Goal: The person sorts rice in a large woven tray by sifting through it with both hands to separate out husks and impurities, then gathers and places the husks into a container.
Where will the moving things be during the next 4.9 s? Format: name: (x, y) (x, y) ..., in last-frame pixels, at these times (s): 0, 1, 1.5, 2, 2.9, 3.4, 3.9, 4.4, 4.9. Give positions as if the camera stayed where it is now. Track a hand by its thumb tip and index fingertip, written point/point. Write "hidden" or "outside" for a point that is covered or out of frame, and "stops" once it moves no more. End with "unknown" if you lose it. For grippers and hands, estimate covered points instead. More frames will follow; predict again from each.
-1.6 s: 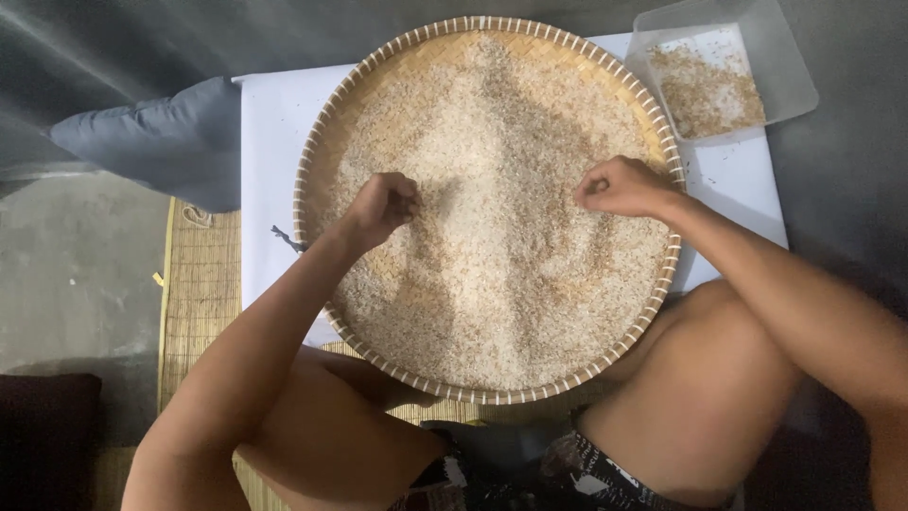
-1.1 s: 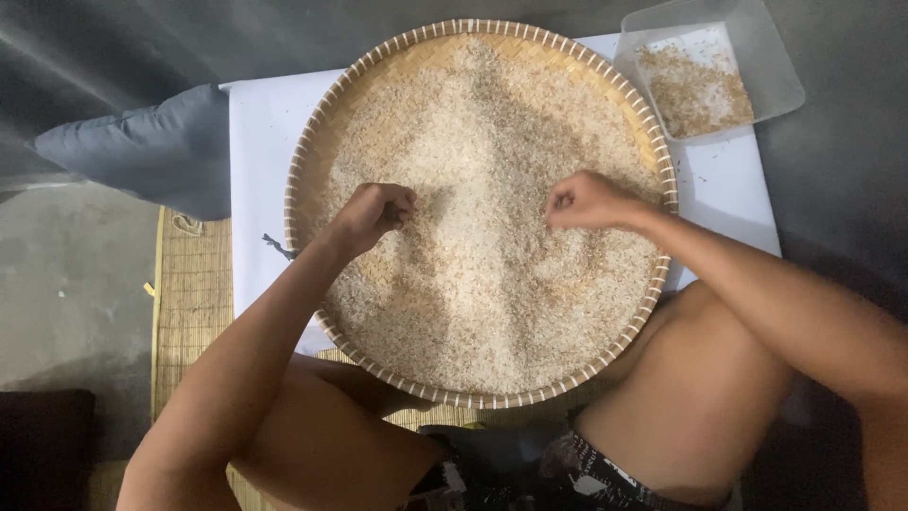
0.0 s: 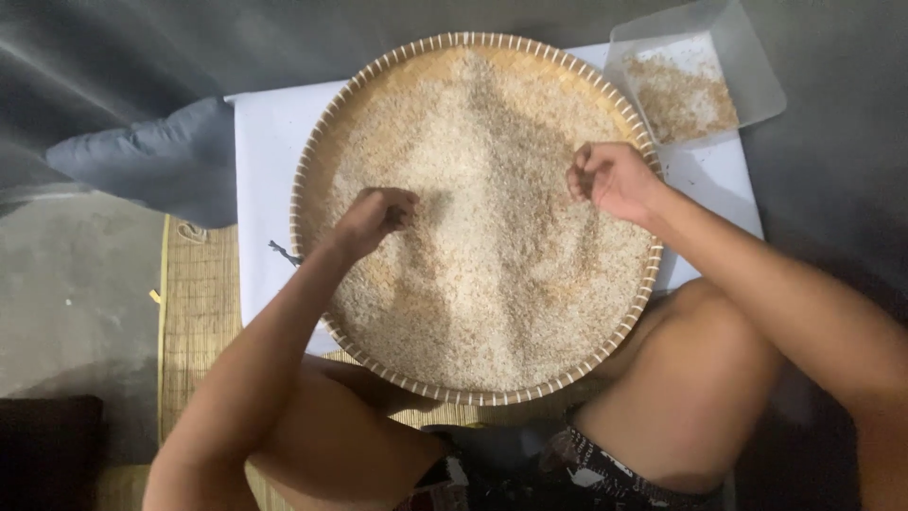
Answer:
left hand: (413, 206)/(419, 202) (422, 231)/(420, 228) (425, 241)/(425, 242) (414, 260)/(415, 258) (430, 243)/(435, 241) (437, 247)/(438, 249) (430, 259)/(426, 265) (442, 251)/(437, 251) (433, 241)/(442, 242)
right hand: (587, 162)/(582, 160) (569, 217)/(565, 213) (564, 206)/(551, 199) (567, 208)/(552, 204) (564, 231)/(556, 224) (544, 236)/(540, 234) (555, 219)/(542, 209) stops

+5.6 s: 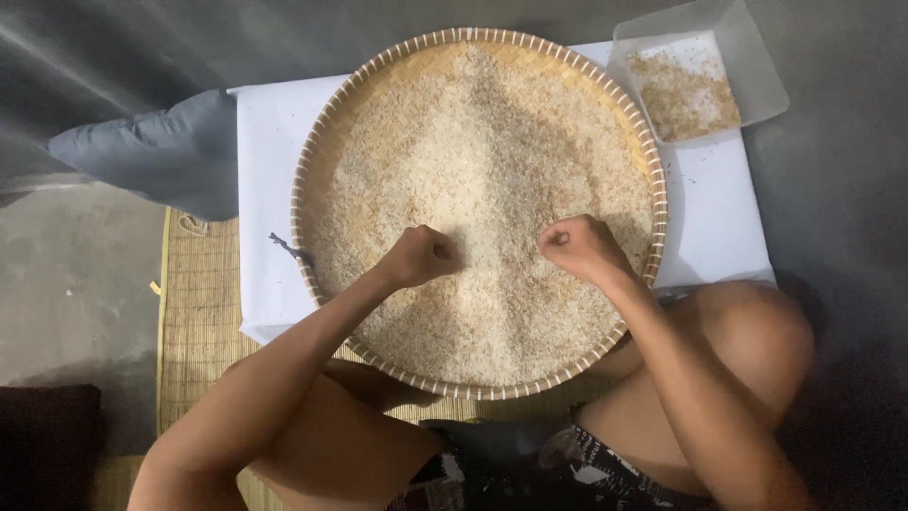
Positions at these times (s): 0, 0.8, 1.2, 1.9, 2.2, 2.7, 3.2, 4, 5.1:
left hand: (456, 267)/(452, 264) (426, 244)/(426, 244) (435, 253)/(437, 253) (422, 204)/(429, 227) (411, 252)/(411, 252) (422, 248)/(428, 248) (432, 266)/(429, 261) (421, 232)/(431, 226) (404, 222)/(404, 219)
right hand: (543, 251)/(538, 246) (572, 214)/(565, 207) (570, 222)/(565, 216) (557, 217)/(554, 213) (574, 208)/(569, 201) (582, 202)/(576, 195) (580, 202)/(575, 196) (569, 194)/(567, 195) (590, 177)/(585, 176)

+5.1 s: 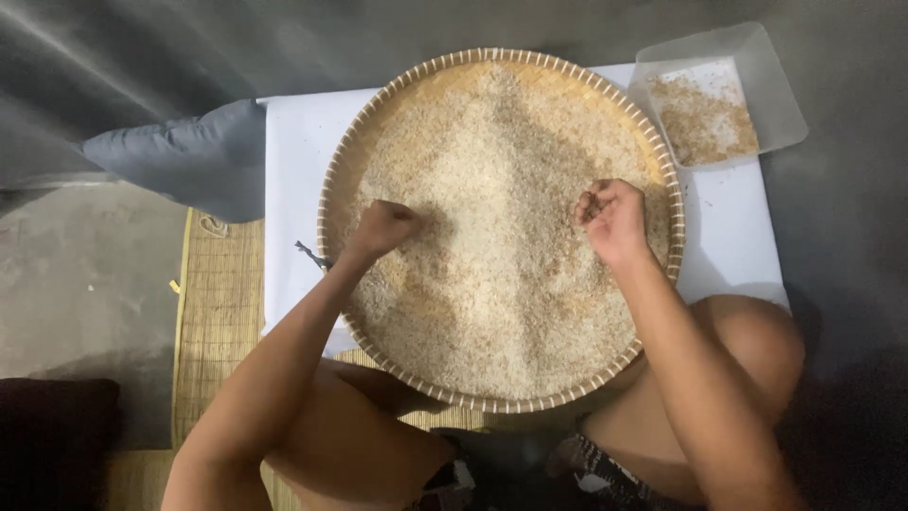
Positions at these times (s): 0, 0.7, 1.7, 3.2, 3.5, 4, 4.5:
left hand: (418, 226)/(418, 223) (414, 206)/(421, 211) (418, 200)/(423, 200) (473, 217)/(481, 215) (446, 218)/(462, 210) (439, 268)/(439, 267) (438, 241)/(444, 246)
right hand: (602, 189)/(598, 188) (580, 190)/(572, 179) (547, 212)/(538, 207) (532, 239)/(527, 234) (522, 237)/(518, 233) (576, 223)/(565, 211) (567, 250)/(555, 247)

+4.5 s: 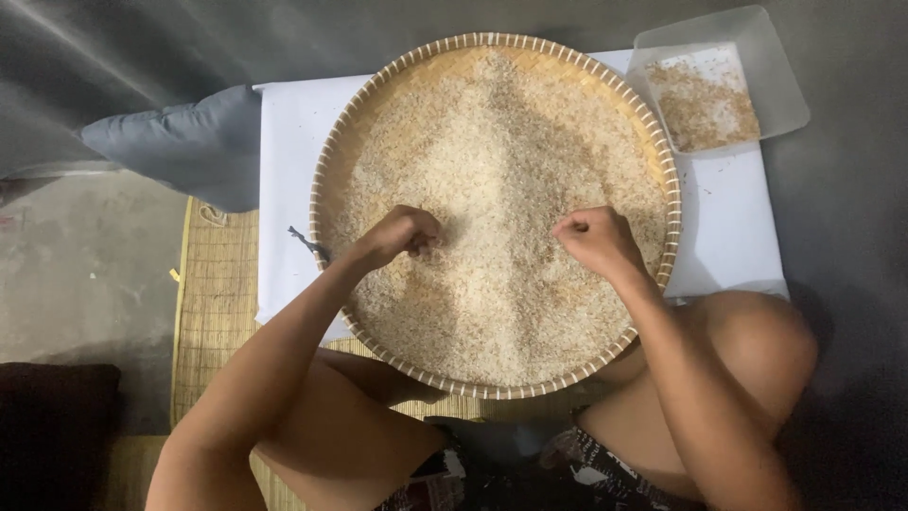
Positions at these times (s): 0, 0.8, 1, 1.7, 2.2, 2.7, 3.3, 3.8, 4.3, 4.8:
left hand: (435, 231)/(441, 236) (442, 230)/(438, 234) (440, 224)/(437, 228) (441, 268)/(438, 261) (431, 216)/(442, 218) (452, 246)/(452, 248) (447, 225)/(452, 229) (439, 230)/(446, 231) (444, 260)/(441, 263) (442, 263)/(439, 257)
right hand: (566, 239)/(554, 236) (552, 257)/(547, 253) (548, 256)/(545, 254) (571, 206)/(561, 196) (553, 256)/(549, 250) (578, 213)/(573, 211) (552, 253)/(548, 251) (550, 239)/(546, 236) (567, 221)/(558, 214) (561, 241)/(558, 236)

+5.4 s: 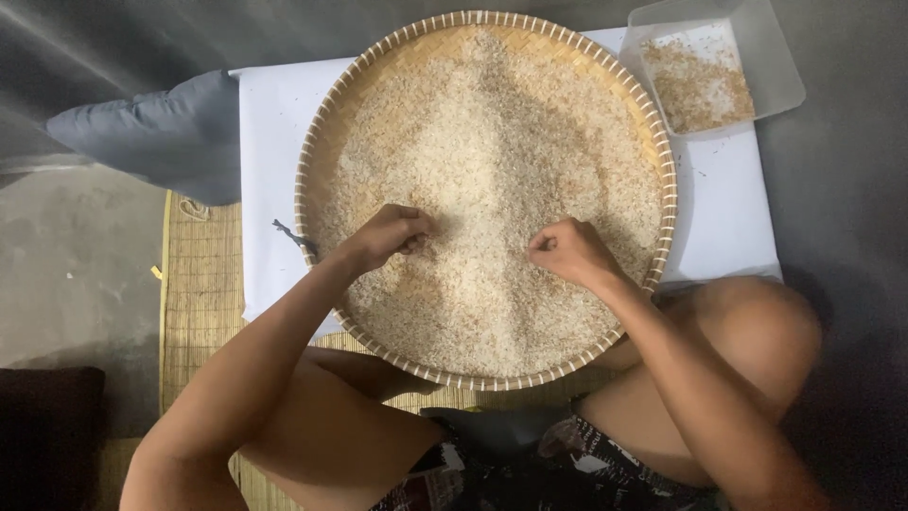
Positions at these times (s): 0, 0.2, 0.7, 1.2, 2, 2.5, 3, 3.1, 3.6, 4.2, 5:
left hand: (434, 232)/(433, 233) (434, 228)/(433, 230) (431, 225)/(432, 229) (486, 217)/(490, 224) (655, 47)/(669, 19) (489, 99)/(465, 79) (512, 171)/(494, 158) (521, 222)/(500, 193) (474, 277)/(471, 237) (440, 241)/(436, 187) (442, 207)/(399, 151)
right hand: (532, 256)/(529, 253) (539, 233)/(539, 236) (530, 263)/(527, 255) (559, 194)/(551, 209) (744, 54)/(729, 67) (567, 119)/(570, 105) (503, 177)/(517, 161) (503, 227)/(511, 196) (507, 289)/(483, 221) (544, 239)/(536, 187) (552, 184)/(586, 124)

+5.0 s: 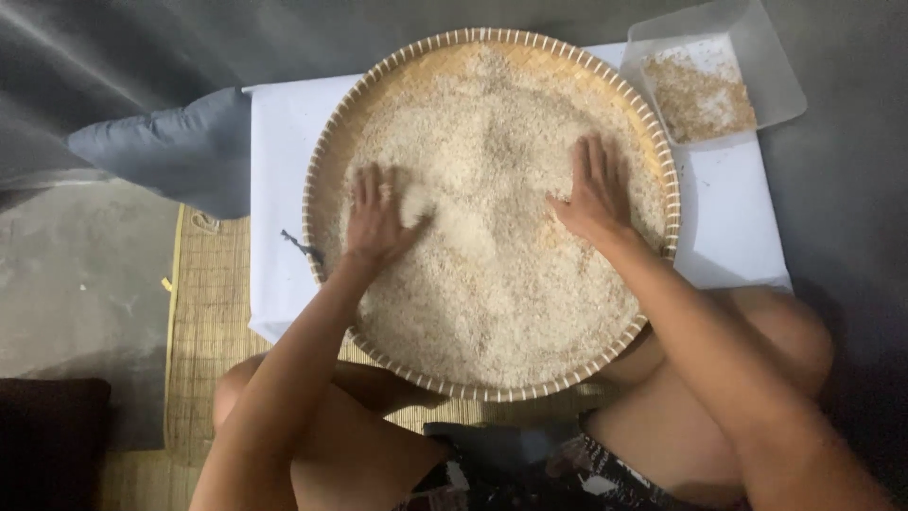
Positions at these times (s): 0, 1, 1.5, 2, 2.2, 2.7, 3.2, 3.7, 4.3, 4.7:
pile of rice grains: (491, 216) (507, 176) (509, 179) (512, 180) (513, 181) (511, 179) (512, 181) (507, 195) (493, 216) (499, 215)
left hand: (438, 219)/(396, 164) (482, 117)/(486, 110) (493, 121)/(495, 119) (497, 121)/(504, 92) (497, 119)/(502, 86) (491, 122)/(498, 85) (489, 121)/(495, 83) (495, 121)/(507, 87) (453, 179)/(426, 150) (494, 194)/(473, 170)
right hand: (547, 196)/(579, 138) (533, 111)/(540, 99) (532, 113)/(535, 99) (535, 114)/(535, 99) (532, 114)/(531, 99) (526, 120)/(522, 100) (519, 119)/(512, 99) (521, 119)/(510, 100) (550, 175)/(548, 158) (514, 194)/(531, 163)

